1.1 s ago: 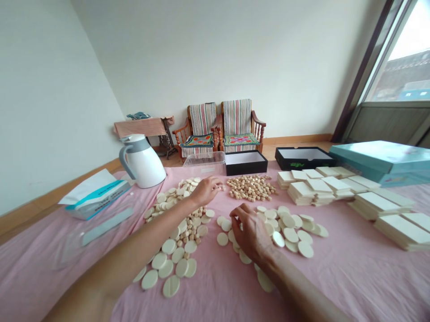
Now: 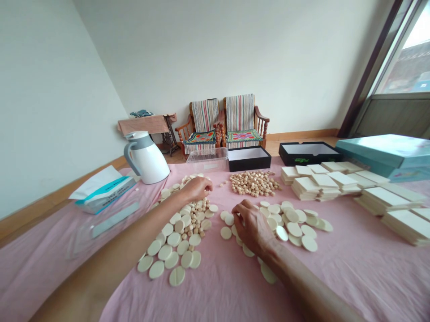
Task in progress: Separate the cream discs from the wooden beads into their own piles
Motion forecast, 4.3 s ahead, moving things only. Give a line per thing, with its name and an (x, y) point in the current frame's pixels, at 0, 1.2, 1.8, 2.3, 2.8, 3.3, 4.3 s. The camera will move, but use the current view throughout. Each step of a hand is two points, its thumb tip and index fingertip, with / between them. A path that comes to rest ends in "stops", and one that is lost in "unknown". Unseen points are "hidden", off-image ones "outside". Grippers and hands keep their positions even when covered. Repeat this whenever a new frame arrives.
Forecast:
cream disc: (226, 233) (226, 233) (226, 233) (233, 236) (240, 239) stops
left hand: (207, 190)/(213, 191) (206, 203)/(211, 205) (219, 201)/(222, 201) (210, 210)/(210, 213) (216, 198)/(219, 201) (214, 215)/(226, 217) (204, 220)/(209, 223)
right hand: (238, 214)/(233, 218) (240, 212)/(236, 214) (230, 222)/(224, 214) (232, 225)/(230, 224) (242, 219)/(240, 218) stops

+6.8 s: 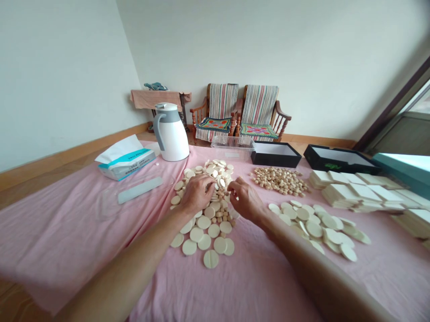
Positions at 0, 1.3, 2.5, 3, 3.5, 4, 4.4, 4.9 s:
cream disc: hidden hidden (239, 198) (277, 197) hidden hidden hidden hidden
cream disc: (234, 213) (234, 213) (234, 213) (234, 213) (234, 213) (234, 213) (235, 213) (263, 182)
right hand: (235, 193)/(228, 193) (236, 193)/(229, 191) (240, 200)/(237, 199) (277, 202)/(272, 201) (232, 202)/(226, 196) (285, 213)/(276, 207) (241, 218)/(230, 209) (266, 185)/(260, 180)

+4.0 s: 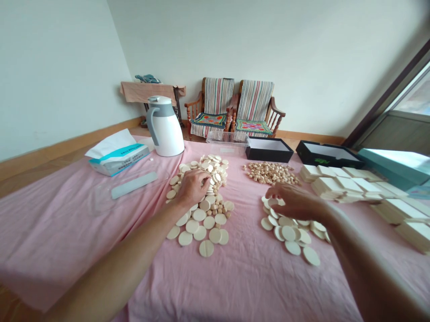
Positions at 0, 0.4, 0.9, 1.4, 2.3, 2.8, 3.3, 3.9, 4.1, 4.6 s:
cream disc: (229, 206) (229, 206) (256, 176) (256, 180) (257, 181) (266, 187) hidden hidden hidden hidden
right hand: (276, 204)/(268, 199) (235, 210)/(224, 202) (259, 179)/(254, 174) (228, 204)/(223, 206) (259, 181)/(254, 180) (267, 189)/(265, 193) (234, 217)/(227, 220) (252, 181)/(246, 179) (230, 207)/(224, 205) (262, 179)/(256, 180)

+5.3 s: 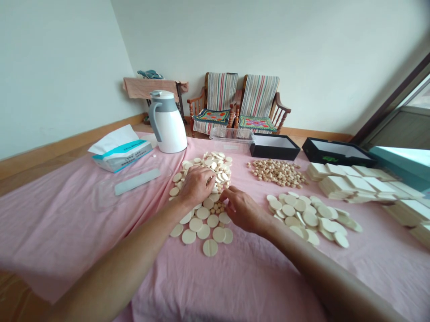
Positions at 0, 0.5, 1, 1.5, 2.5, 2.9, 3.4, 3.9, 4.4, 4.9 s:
cream disc: (228, 235) (228, 235) (228, 235) (228, 235) (228, 235) (228, 235) (228, 235) (228, 235) (255, 209) hidden
cream disc: (224, 217) (224, 217) (224, 217) (224, 217) (224, 217) (224, 216) (292, 199) hidden hidden hidden
left hand: (214, 177)/(217, 179) (200, 168)/(204, 167) (204, 172)/(206, 171) stops
right hand: (230, 206)/(222, 204) (246, 194)/(239, 192) (227, 206)/(224, 206) (237, 203)/(231, 201) (244, 195)/(237, 194) (229, 223)/(223, 216) (295, 204)/(292, 199) (237, 243)/(226, 230) (259, 213)/(249, 202) (253, 209)/(242, 201)

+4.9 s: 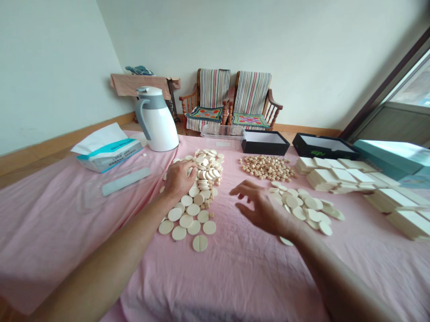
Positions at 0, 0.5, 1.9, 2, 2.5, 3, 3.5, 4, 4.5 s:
cream disc: (200, 243) (200, 243) (201, 246) (210, 236) (280, 182) hidden hidden hidden hidden
cream disc: (203, 216) (203, 216) (203, 216) (203, 216) (203, 216) (201, 217) (252, 190) hidden hidden
right hand: (241, 204)/(231, 197) (214, 239)/(207, 235) (205, 255)/(199, 253) (214, 243)/(208, 242) (275, 181)/(273, 176) (205, 223)/(203, 225) (252, 194)/(246, 188) (244, 195)/(234, 191) (218, 215)/(213, 221)

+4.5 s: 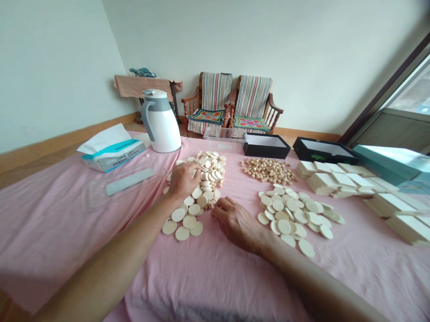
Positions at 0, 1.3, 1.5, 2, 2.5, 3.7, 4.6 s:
left hand: (199, 171)/(202, 171) (198, 172)/(202, 171) (199, 171)/(201, 172) (198, 171)/(201, 171) (199, 170)/(203, 169) (236, 168)/(239, 168) (236, 166)/(240, 166)
right hand: (221, 216)/(216, 222) (223, 193)/(220, 192) (248, 175)/(245, 173) (224, 175)/(219, 174) (240, 176)/(238, 177) (248, 221)/(248, 230) (247, 222)/(247, 230)

